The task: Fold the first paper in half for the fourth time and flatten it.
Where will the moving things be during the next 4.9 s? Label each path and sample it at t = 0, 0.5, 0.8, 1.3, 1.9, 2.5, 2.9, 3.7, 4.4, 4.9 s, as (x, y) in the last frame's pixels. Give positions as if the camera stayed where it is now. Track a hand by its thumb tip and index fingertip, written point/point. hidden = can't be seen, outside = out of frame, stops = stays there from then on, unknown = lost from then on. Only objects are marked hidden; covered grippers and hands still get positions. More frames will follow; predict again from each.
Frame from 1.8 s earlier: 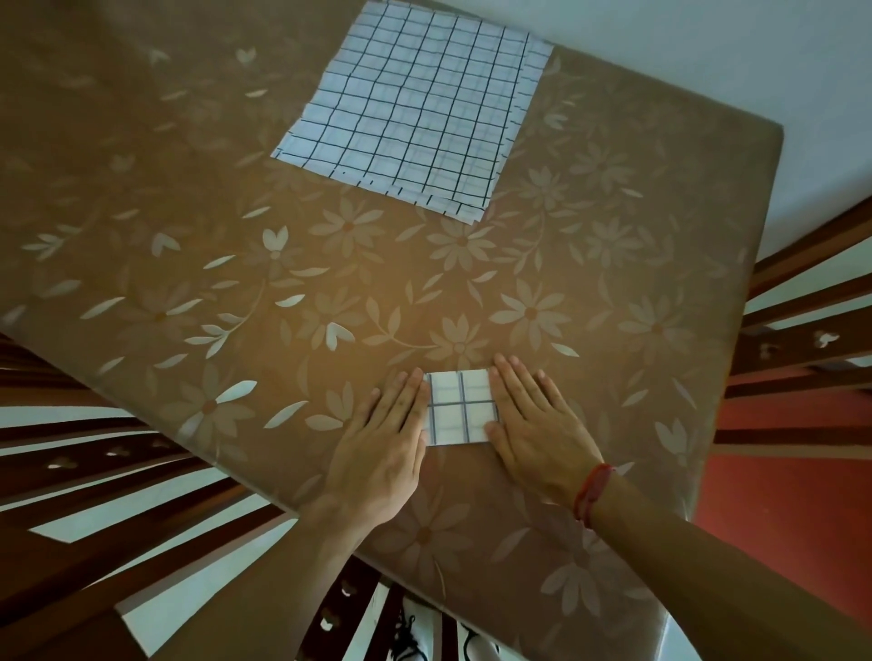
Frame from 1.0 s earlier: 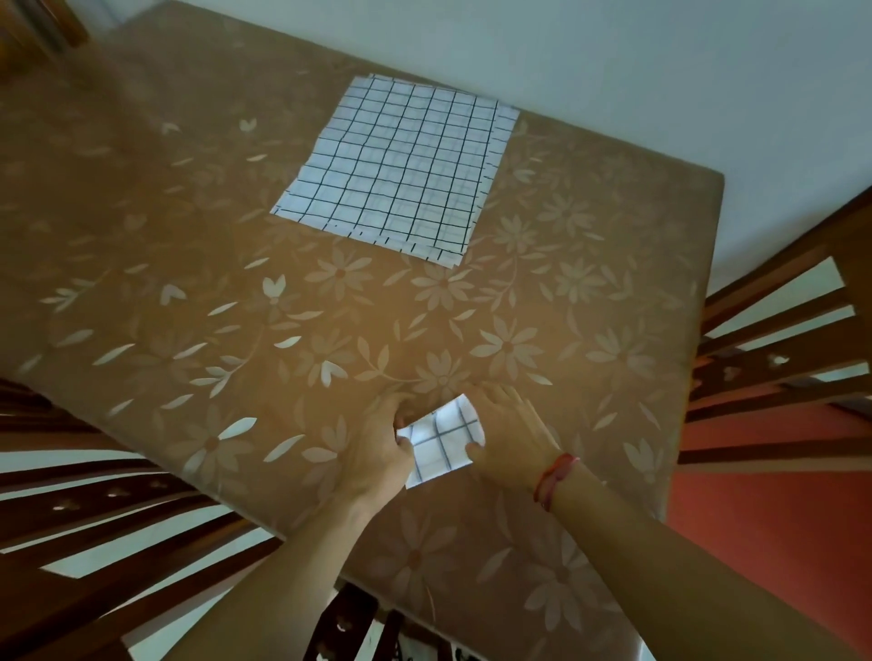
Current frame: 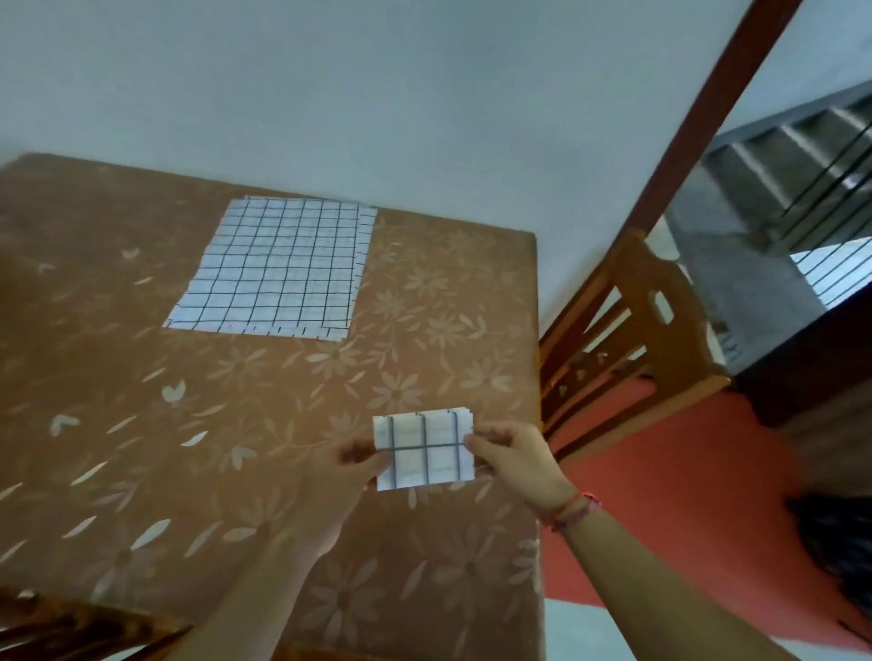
white grid-patterned paper: (424, 448) (461, 433) (458, 406) (455, 386) (451, 379) stops
left hand: (388, 455)/(394, 445) (419, 421)/(425, 420) (422, 397)/(425, 394) (422, 377)/(426, 376) (420, 372)/(425, 370) (424, 366)/(428, 367) (436, 374)/(443, 363) (426, 378)/(432, 356) (421, 357)/(423, 341) (418, 365)/(432, 361)
right hand: (468, 442)/(462, 451) (503, 434)/(503, 438) (497, 408)/(496, 409) (487, 384)/(487, 384) (483, 376)/(483, 377) (487, 375)/(488, 377) (466, 367)/(462, 356) (435, 376)/(442, 353) (467, 369)/(478, 351) (502, 362)/(483, 382)

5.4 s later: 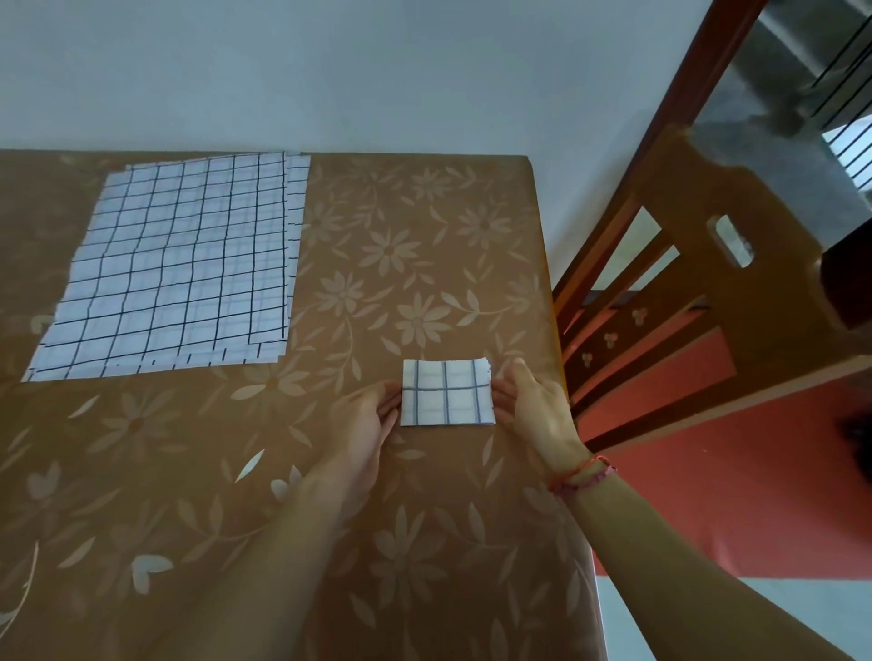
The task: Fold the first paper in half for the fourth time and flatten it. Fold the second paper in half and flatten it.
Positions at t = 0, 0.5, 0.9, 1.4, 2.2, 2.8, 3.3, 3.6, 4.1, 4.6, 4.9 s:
white grid-patterned paper: (177, 264) (177, 264) (177, 264) (177, 264) (177, 264) (177, 264) (177, 274) (185, 288) (163, 357) (141, 461) (147, 572)
left hand: (387, 389)/(407, 383) (384, 390)/(405, 384) (366, 401)/(363, 387) (184, 619)/(156, 520) outside (177, 386)/(152, 366) (209, 363)/(185, 338) (192, 380)/(187, 372) (136, 476)/(133, 461) outside outside
right hand: (509, 359)/(485, 384) (508, 367)/(484, 393) (498, 379)/(481, 389) (395, 501)/(411, 413) (237, 559)/(240, 453) (246, 365)/(245, 323) (243, 357)/(237, 313) (247, 366)/(247, 322) (249, 447)/(262, 417) (301, 520)/(294, 512) (371, 615)/(343, 629)

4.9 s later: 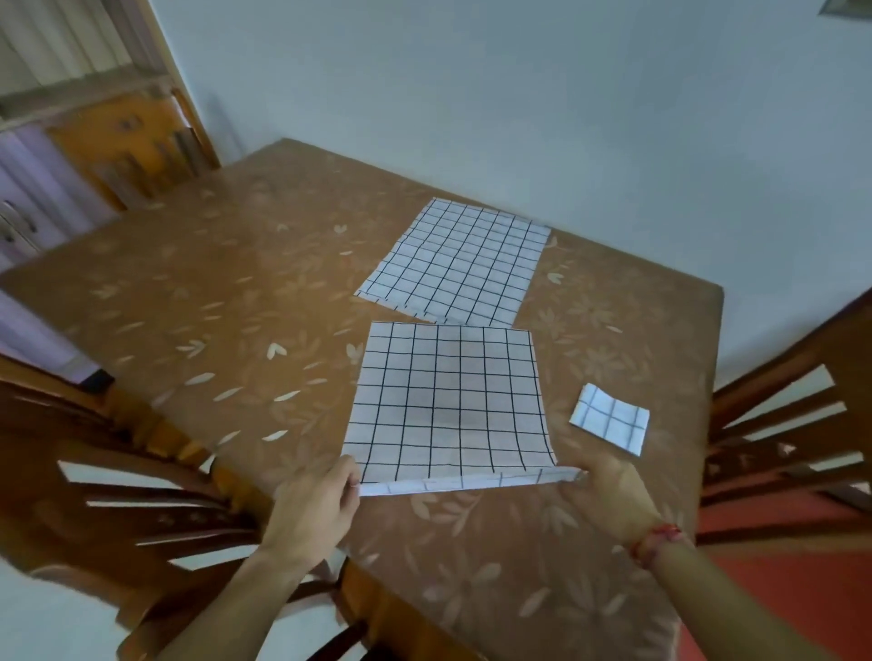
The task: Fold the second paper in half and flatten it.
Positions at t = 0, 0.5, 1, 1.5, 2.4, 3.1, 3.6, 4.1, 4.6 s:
white grid-patterned paper: (450, 406) (461, 475) (460, 448) (455, 429) stops
left hand: (354, 488)/(351, 489) (356, 504)/(356, 505) (377, 405)/(377, 388) (442, 533)/(444, 501) (448, 533)/(434, 493) (378, 536)/(362, 501) (376, 532)/(364, 497) (375, 528)/(363, 496) (389, 491)/(383, 475)
right hand: (563, 487)/(551, 481) (584, 500)/(596, 504) (559, 470)/(579, 483) (544, 424)/(549, 432) (455, 523)/(459, 490) (416, 529)/(418, 495) (445, 528)/(452, 486) (533, 518)/(543, 482) (535, 469)/(541, 453)

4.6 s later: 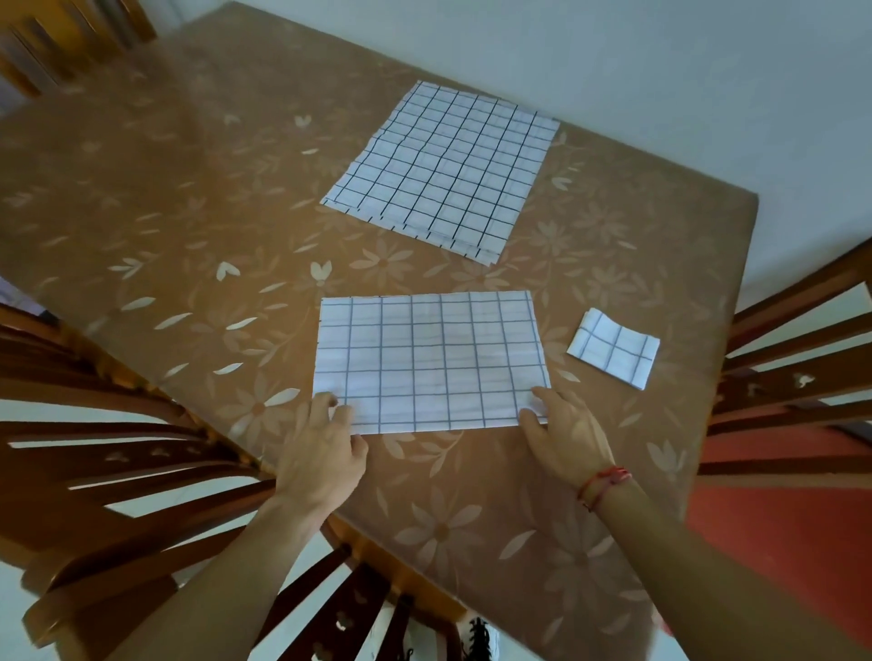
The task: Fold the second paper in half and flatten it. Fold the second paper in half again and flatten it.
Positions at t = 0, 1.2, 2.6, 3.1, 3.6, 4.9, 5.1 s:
white grid-patterned paper: (431, 361) (436, 360) hidden hidden (469, 394) (474, 387) (473, 386)
left hand: (356, 433)/(350, 415) (393, 448)/(396, 411) unknown
right hand: (525, 409)/(532, 390) (517, 344)/(531, 355) unknown

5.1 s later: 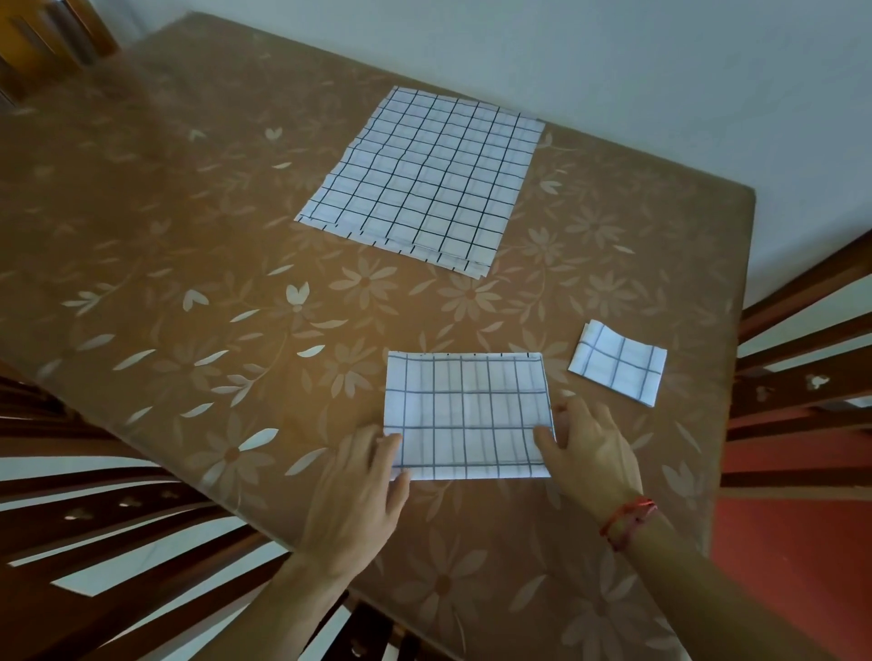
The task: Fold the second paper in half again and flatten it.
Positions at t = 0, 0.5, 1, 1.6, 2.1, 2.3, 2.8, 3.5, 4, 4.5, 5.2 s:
white grid-patterned paper: (469, 414) (469, 415) (469, 415) (469, 415) (469, 415) (469, 415) (469, 415) (466, 411) (469, 415) (505, 431) (492, 474)
left hand: (408, 478)/(398, 443) (446, 537)/(446, 480) (397, 527)/(391, 477) (394, 532)/(390, 480) (396, 534)/(389, 478) (400, 531)/(390, 470) (457, 501)/(455, 461) (454, 496)/(454, 456) (450, 508)/(448, 460) (473, 516)/(462, 461) (451, 536)/(453, 471)
right hand: (539, 427)/(551, 409) (447, 528)/(458, 473) (440, 521)/(457, 473) (459, 532)/(483, 475) (525, 524)/(548, 469) (527, 515)/(548, 470) (564, 425)/(567, 442) (537, 407)/(539, 417) (527, 414)/(532, 414) (541, 466)/(550, 472) (555, 515)/(550, 487)

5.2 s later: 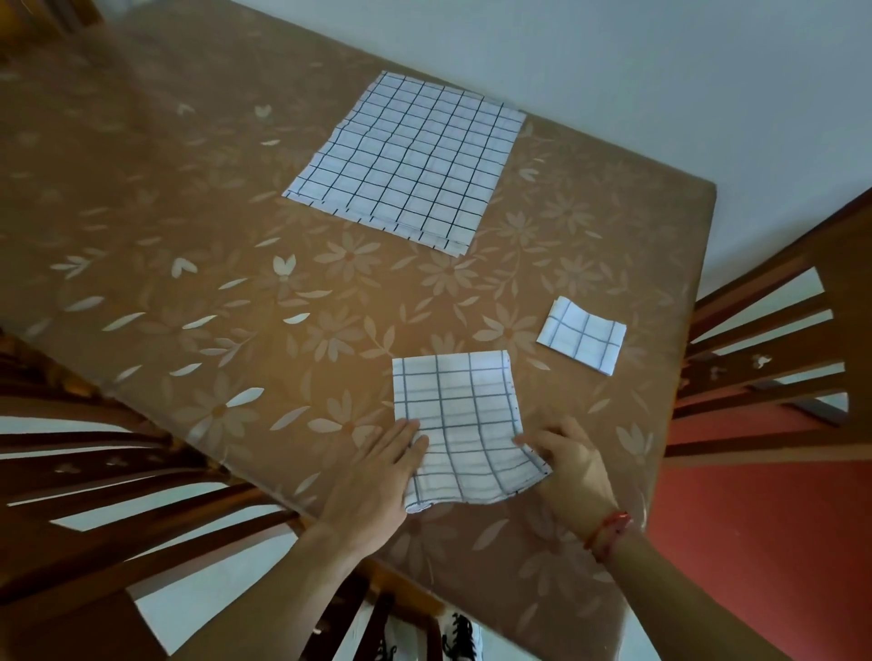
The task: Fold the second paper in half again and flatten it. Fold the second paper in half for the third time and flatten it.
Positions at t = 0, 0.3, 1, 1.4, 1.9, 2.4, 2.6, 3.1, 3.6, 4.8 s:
white grid-patterned paper: (462, 428) (455, 435) (453, 396) (451, 391) stops
left hand: (424, 484)/(427, 427) (397, 491)/(410, 463) (402, 434)/(396, 421) (401, 421)/(394, 393) (399, 408)/(397, 372) (394, 402)/(394, 365) (401, 407)/(397, 365) (400, 401)/(395, 362) stops
right hand: (518, 466)/(514, 441) (518, 478)/(512, 462) (499, 398)/(505, 395) (499, 387)/(508, 392) (497, 383)/(508, 389) (429, 392)/(432, 350) (404, 400)/(407, 360) (407, 407)/(414, 361) (486, 406)/(501, 361) (462, 363)/(476, 360)

